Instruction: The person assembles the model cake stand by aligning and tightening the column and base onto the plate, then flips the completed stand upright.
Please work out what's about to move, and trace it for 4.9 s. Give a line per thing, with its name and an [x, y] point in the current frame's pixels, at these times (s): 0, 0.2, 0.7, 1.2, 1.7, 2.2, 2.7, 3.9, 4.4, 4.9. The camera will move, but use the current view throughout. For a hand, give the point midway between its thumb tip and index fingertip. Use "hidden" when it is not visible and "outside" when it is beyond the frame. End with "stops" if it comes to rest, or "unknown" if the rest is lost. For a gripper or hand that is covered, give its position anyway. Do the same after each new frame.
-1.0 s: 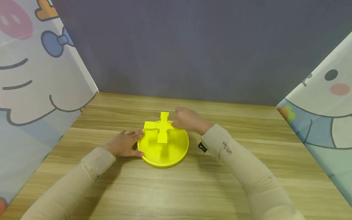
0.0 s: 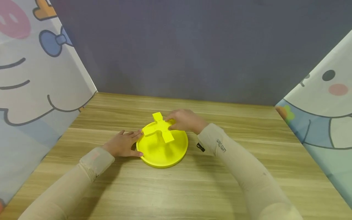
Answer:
left hand: [140, 146] [141, 146] [140, 146] [140, 146] [140, 146] [140, 146] [136, 126] [133, 123] [136, 127] [139, 137]
right hand: [165, 127] [166, 130] [167, 122] [165, 127] [165, 125] [165, 126] [177, 113] [183, 129] [182, 135] [182, 137]

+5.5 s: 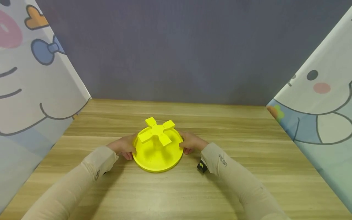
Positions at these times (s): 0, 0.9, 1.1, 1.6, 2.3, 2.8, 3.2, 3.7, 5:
yellow cross-shaped base with column: [157, 130] [161, 120] [162, 114] [165, 103] [163, 98] [171, 94] [175, 91] [173, 89] [168, 137]
round yellow plate: [158, 150] [161, 146] [162, 141] [164, 132] [163, 129] [168, 118] [173, 115] [171, 115] [168, 112]
left hand: [134, 145] [136, 142] [136, 136] [137, 124] [137, 123] [138, 117] [141, 113] [141, 113] [140, 107]
right hand: [177, 140] [183, 139] [185, 135] [191, 129] [193, 130] [196, 124] [201, 121] [200, 119] [193, 108]

